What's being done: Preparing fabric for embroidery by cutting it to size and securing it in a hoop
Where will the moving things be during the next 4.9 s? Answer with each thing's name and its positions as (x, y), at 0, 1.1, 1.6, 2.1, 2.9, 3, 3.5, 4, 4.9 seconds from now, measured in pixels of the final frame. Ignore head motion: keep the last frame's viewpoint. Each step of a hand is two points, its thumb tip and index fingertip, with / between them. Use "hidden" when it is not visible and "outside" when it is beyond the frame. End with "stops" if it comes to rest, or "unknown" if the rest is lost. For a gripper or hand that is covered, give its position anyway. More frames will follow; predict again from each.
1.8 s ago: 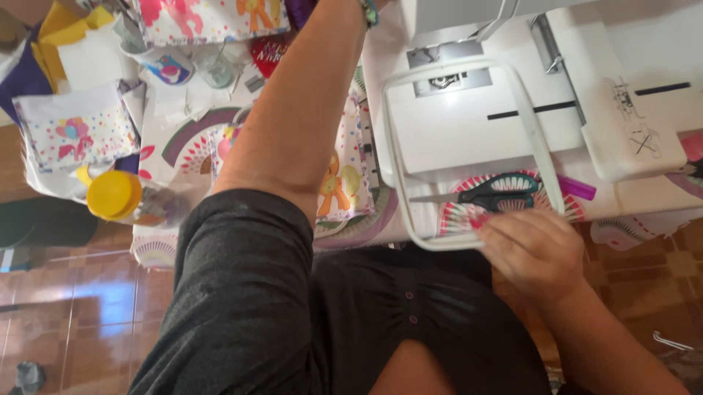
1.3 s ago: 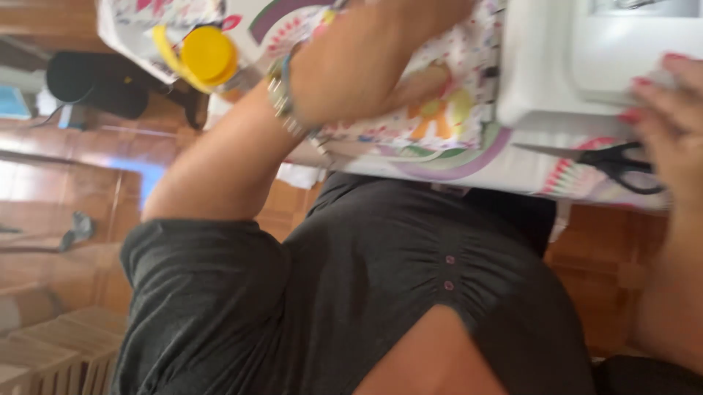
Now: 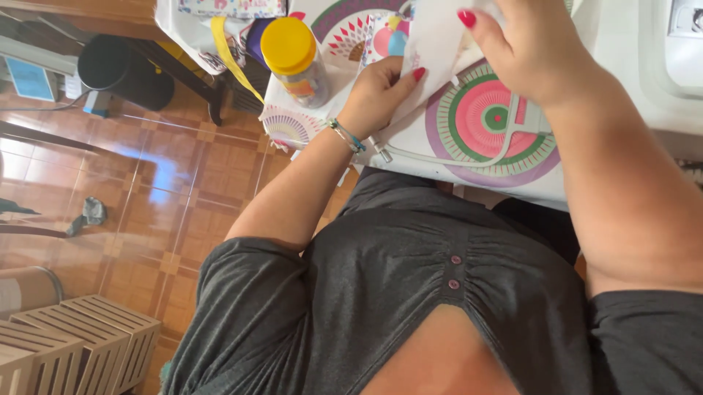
black and teal scissors: (647, 179) (647, 179) (647, 179) (627, 196) (529, 185) (517, 189) (519, 190) (526, 173) (466, 193)
polka-dot fabric with two ponies: (423, 49) (440, 79) (421, 95) (437, 96) (437, 96) (444, 100) (452, 107) (444, 108) (496, 125)
left hand: (418, 72)/(398, 89) (377, 90)/(368, 95) (377, 100)/(391, 83) (332, 84)/(276, 52) (337, 68)/(303, 57) (363, 107)/(324, 79) (387, 106)/(400, 87) (342, 137)/(375, 115) (485, 103)/(506, 83)

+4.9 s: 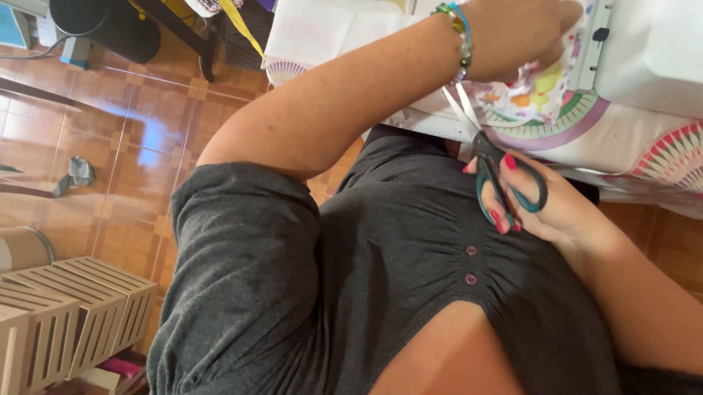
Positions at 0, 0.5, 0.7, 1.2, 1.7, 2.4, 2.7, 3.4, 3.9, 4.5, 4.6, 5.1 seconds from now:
black and teal scissors: (489, 157) (516, 144) (515, 149) (504, 152) (497, 141) (488, 123) (487, 122) (486, 127) (487, 126) (554, 162) (574, 155) (579, 148)
polka-dot fabric with two ponies: (527, 82) (507, 41) (509, 42) (514, 45) (523, 57) (517, 54) (516, 53) (512, 54) (513, 55) (505, 58) stops
white stabilizer backing strip: (327, 27) (378, 42) (395, 47) (433, 59) (346, 47) (343, 57) (342, 56) (343, 58) (344, 60) (350, 63) (351, 62) (364, 58)
left hand: (519, 56)/(545, 33) (435, 29)/(459, 23) unknown
right hand: (506, 162)/(467, 174) (522, 153)/(478, 168) (515, 166)/(478, 176) (492, 172)/(469, 175) (494, 166)/(472, 170) (493, 157)/(470, 153) (492, 160)/(471, 154) (486, 162)/(468, 158) (482, 159)/(467, 156) (550, 206)/(528, 187) (568, 206)/(547, 184) (570, 196)/(547, 179)

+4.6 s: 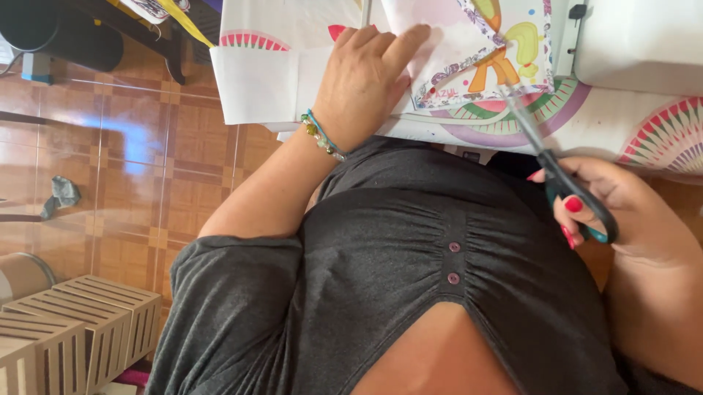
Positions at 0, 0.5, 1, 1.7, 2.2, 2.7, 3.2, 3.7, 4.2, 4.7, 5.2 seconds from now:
black and teal scissors: (551, 170) (550, 163) (530, 183) (524, 175) (508, 159) (493, 143) (484, 144) (488, 148) (530, 141) (566, 134) (536, 45)
polka-dot fabric with two ponies: (475, 53) (478, 47) (489, 56) (490, 46) (485, 46) (491, 47) (493, 48) (493, 48) (486, 53) (477, 40) (472, 28)
white stabilizer backing strip: (291, 86) (302, 78) (309, 81) (311, 83) (310, 82) (314, 80) (314, 81) (314, 81) (302, 81) (294, 67) (296, 76)
left hand: (401, 71)/(423, 29) (438, 115)/(464, 35) (444, 80)/(467, 32) (438, 69)/(454, 31) (441, 72)/(454, 29) (453, 79)/(461, 32) (452, 82)/(460, 33) (452, 69)/(454, 26) (441, 57)/(465, 30) (433, 98)/outside (434, 38)/outside
right hand: (554, 205)/(532, 180) (555, 195)/(531, 175) (539, 209)/(516, 198) (533, 200)/(511, 189) (516, 179)/(489, 172) (514, 145)/(461, 160) (497, 149)/(458, 157) (497, 156)/(464, 161) (544, 152)/(497, 155) (584, 161)/(547, 135) (531, 76)/(534, 22)

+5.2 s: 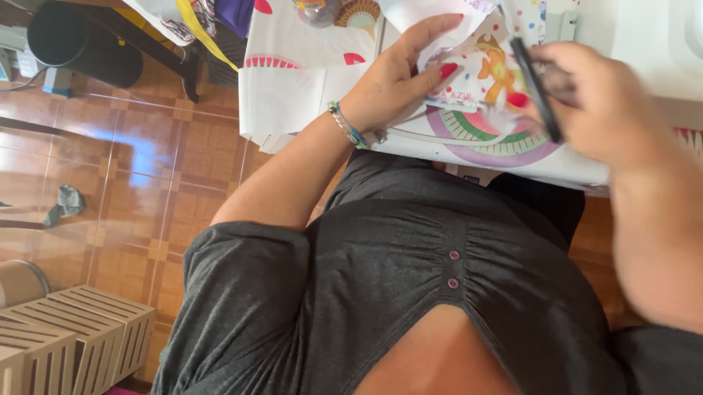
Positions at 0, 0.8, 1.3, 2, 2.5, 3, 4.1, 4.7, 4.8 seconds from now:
black and teal scissors: (529, 77) (519, 89) (628, 117) (497, 138) (475, 134) (451, 116) (522, 103) (560, 180) (557, 180)
polka-dot fabric with two ponies: (472, 60) (462, 44) (472, 178) (446, 191) (453, 192) (449, 201) (474, 203) (471, 195) (470, 195)
white stabilizer backing strip: (313, 97) (302, 103) (354, 85) (352, 108) (339, 123) (348, 129) (422, 127) (442, 109) (440, 110)
left hand: (439, 68)/(457, 21) (423, 40)/outside (410, 138)/(474, 123) (377, 172)/(375, 166) (393, 166)/(346, 183) (407, 168)/(403, 154) (466, 167)/(473, 150) (467, 138)/(479, 108) (464, 141)/(475, 99)
right hand: (525, 104)/(527, 58) (512, 117)/(529, 82) (573, 132)/(622, 107) (527, 152)/(508, 119) (507, 152)/(491, 119) (444, 144)/(466, 103) (517, 131)/(549, 88) (590, 206)/(584, 168) (589, 205)/(581, 167)

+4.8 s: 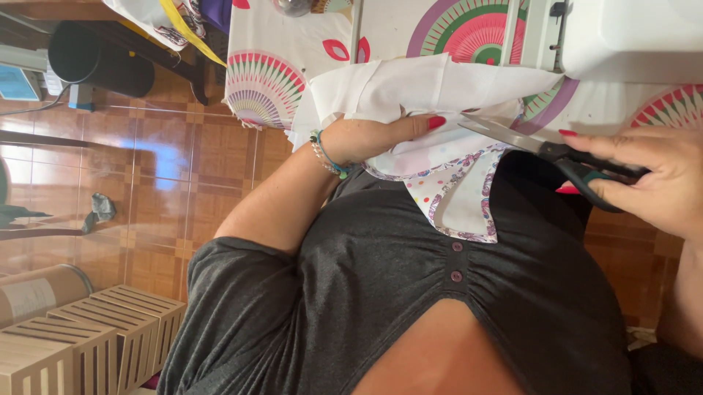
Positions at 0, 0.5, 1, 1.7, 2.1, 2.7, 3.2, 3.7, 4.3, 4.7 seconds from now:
black and teal scissors: (551, 151) (550, 149) (530, 153) (514, 148) (515, 146) (511, 149) (514, 153) (511, 160) (503, 163) (497, 163)
polka-dot fabric with two ponies: (450, 173) (448, 174) (445, 173) (442, 178) (441, 177) (443, 181) (444, 184) (449, 187) stops
white stabilizer backing strip: (412, 88) (415, 89) (418, 89) (426, 90) (425, 88) (434, 93) (432, 93) (415, 78) (422, 77) (426, 88)
left hand: (438, 118)/(448, 72) (436, 124)/(444, 64) (438, 126)/(450, 101) (452, 130)/(470, 102) (453, 132)/(466, 107) (456, 143)/(473, 114) (458, 150)/(480, 138) (438, 105)/(446, 82) (438, 98)/(461, 89) (436, 110)/(455, 88)
right hand: (588, 176)/(576, 135) (585, 173)/(569, 132) (554, 183)/(536, 141) (530, 184)/(515, 134) (535, 183)/(520, 135) (533, 183)/(514, 136) (539, 187)/(520, 143) (532, 194)/(513, 149) (527, 199)/(508, 155) (520, 198)/(502, 155)

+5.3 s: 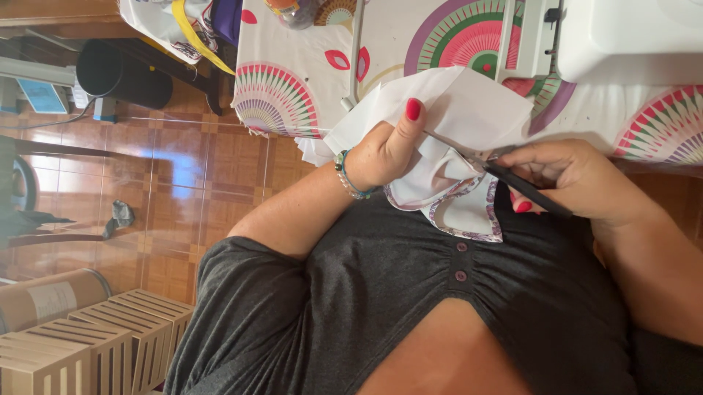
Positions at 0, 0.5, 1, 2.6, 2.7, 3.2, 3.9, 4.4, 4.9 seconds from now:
black and teal scissors: (497, 171) (496, 172) (535, 166) hidden hidden hidden outside (691, 143) hidden
white stabilizer backing strip: (434, 101) (434, 98) (414, 75) (257, 48) (254, 39) (257, 49) (257, 55) (261, 46) (266, 68)
left hand: (417, 100)/(436, 139) (419, 101)/(398, 155) (399, 116)/(404, 83) (257, 58)/(234, 96) (250, 68)/(254, 70) (261, 62)/(261, 59) (253, 67)/(248, 62) (244, 56)/(239, 40) (220, 65)/(236, 46)
right hand: (518, 205)/(501, 162) (516, 212)/(498, 166) (523, 190)/(532, 134) unknown

